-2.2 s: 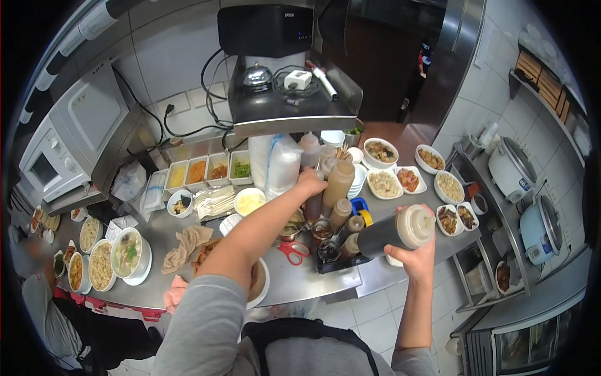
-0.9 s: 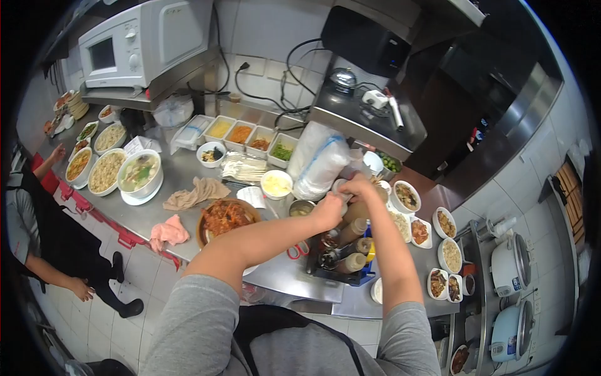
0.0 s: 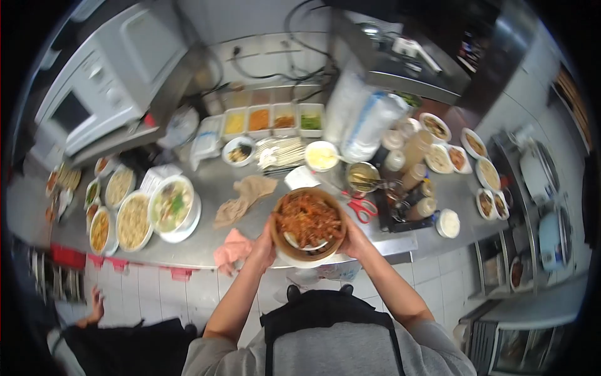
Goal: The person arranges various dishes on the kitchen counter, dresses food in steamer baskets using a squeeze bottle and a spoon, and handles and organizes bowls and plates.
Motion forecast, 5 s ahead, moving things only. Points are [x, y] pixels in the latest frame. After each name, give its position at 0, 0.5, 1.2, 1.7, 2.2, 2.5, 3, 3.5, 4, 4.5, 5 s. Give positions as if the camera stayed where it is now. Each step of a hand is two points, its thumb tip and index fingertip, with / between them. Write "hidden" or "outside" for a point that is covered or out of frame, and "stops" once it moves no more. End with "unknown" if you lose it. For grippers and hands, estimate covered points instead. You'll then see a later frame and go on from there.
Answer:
bamboo steamer of chicken feet on a white plate: [308, 225] [409, 275] [489, 254] [483, 224] [472, 229] [465, 233] [453, 246] [484, 223] [484, 223] [484, 223] [480, 225]
round white bowl of yellow-brown stir-fry: [474, 143] [474, 143] [474, 143] [474, 143] [474, 143] [474, 143] [471, 135] stops
large round white bowl of fried rice: [488, 174] [488, 174] [488, 174] [488, 174] [488, 174] [488, 174] [488, 174] [489, 174] [487, 160] stops
square white dish of brown stir-fry: [485, 204] [485, 204] [485, 204] [485, 204] [485, 204] [485, 204] [485, 204] [485, 204] [486, 205] [484, 189] [486, 186]
square white dish of dark stir-fry: [501, 205] [501, 205] [501, 205] [501, 205] [501, 205] [501, 205] [501, 205] [501, 205] [501, 205] [498, 195] [496, 189]
left hand: [270, 216]/[284, 218] [377, 259]/[385, 260] [477, 238]/[476, 241] [462, 219]/[458, 219] [467, 240]/[460, 231] [468, 249]/[459, 247] [465, 268]/[457, 268] [493, 231]/[485, 232] [489, 219]/[479, 218] [487, 203]/[478, 201] [470, 250]/[460, 249]
right hand: [343, 209]/[324, 214] [449, 265]/[426, 261] [504, 252]/[490, 251] [496, 222]/[484, 223] [511, 188]/[508, 186] [488, 155]/[485, 156] [476, 143]/[471, 143] [488, 163]/[484, 161] [492, 164]/[487, 162] [499, 187]/[496, 183] [505, 197]/[501, 196]

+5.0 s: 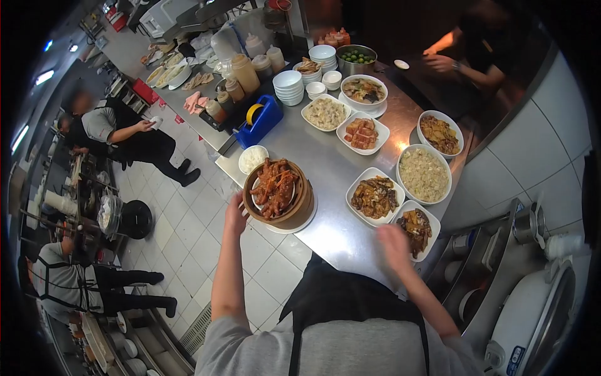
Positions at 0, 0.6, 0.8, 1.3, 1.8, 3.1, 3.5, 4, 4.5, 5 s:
bamboo steamer of chicken feet on a white plate: [278, 194] [314, 225] [341, 249] [354, 246] stops
small bowl of white rice: [253, 160] [253, 160] [253, 160] [253, 160] [253, 158] [273, 87] [281, 73] [285, 71] [272, 104] [275, 120]
wooden clothespin: hidden hidden hidden hidden hidden [308, 46] [292, 53] [292, 54] [278, 84] [282, 102]
left hand: [237, 194]/[245, 194] [274, 222]/[294, 219] [301, 242]/[311, 237] [276, 202]/[255, 187] [257, 172]/[236, 143] [273, 102]/[261, 70] [285, 89]/[268, 56] [289, 89]/[273, 55] [274, 125]/[262, 87] [277, 144]/[268, 105]
right hand: [385, 230]/[382, 224] [353, 216]/[349, 212] [381, 243]/[370, 236] [403, 266]/[399, 263] [301, 111]/[305, 108] [306, 41]/[309, 42] [295, 47]/[297, 42] [292, 50]/[294, 40] [355, 111]/[357, 96] [352, 111]/[357, 95]

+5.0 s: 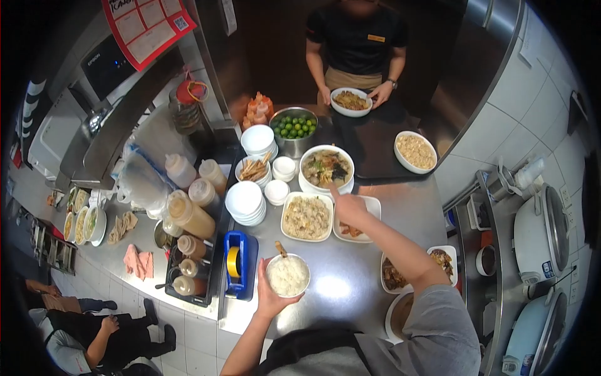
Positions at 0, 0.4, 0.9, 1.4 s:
small bowl of white rice: [287, 275] [311, 282] [316, 282] [316, 282]
wooden clothespin: [281, 249] [309, 261] [316, 260] [316, 260]
left hand: [303, 295]/[263, 258] [319, 301]/[291, 265] [305, 308]/[264, 267] [308, 301]/[274, 260]
right hand: [342, 206]/[335, 183] [387, 228]/[385, 220] [438, 239]/[432, 230] [424, 248]/[405, 234]

